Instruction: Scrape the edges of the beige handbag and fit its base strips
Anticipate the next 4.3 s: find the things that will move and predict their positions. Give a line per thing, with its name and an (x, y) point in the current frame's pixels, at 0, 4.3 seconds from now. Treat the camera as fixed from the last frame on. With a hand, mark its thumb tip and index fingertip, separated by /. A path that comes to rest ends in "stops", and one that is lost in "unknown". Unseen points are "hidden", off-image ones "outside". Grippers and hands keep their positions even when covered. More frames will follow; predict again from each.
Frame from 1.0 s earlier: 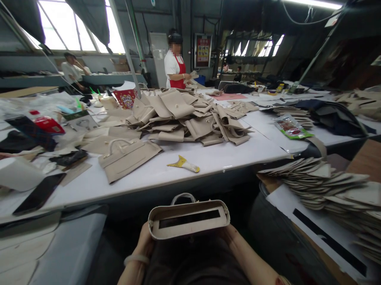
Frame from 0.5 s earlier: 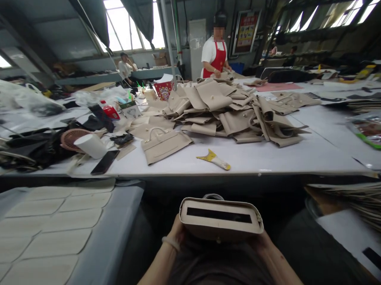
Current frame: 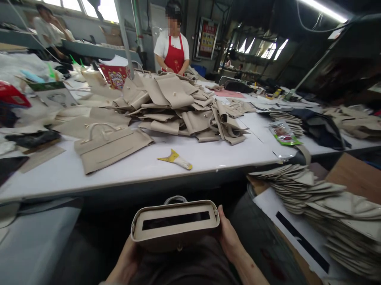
left hand: (148, 228)/(149, 222) outside

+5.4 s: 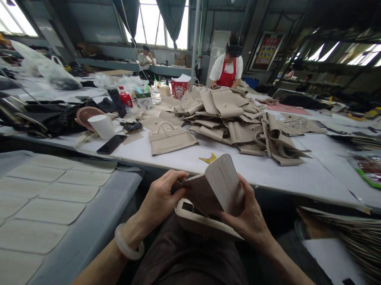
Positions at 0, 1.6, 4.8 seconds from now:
beige rounded base panel: (214, 190) (210, 214) (208, 210)
right hand: (219, 208)/(240, 175) (207, 213)/(200, 208) (182, 210)/(176, 209)

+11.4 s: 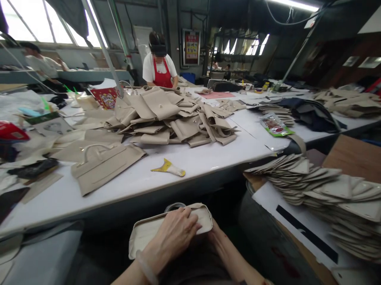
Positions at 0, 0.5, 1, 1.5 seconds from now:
left hand: (198, 226)/(196, 231) (194, 223)/(197, 222) (195, 225)/(197, 223) (200, 206)/(207, 204)
right hand: (200, 205)/(188, 213) (209, 202)/(206, 205) (204, 201)/(203, 209) (210, 218)/(209, 230)

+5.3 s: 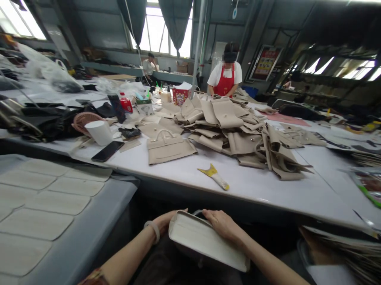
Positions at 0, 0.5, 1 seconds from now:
beige handbag: (207, 248) (199, 249) (208, 246)
right hand: (203, 209)/(202, 221) (184, 206)/(179, 212) (205, 220)/(196, 214)

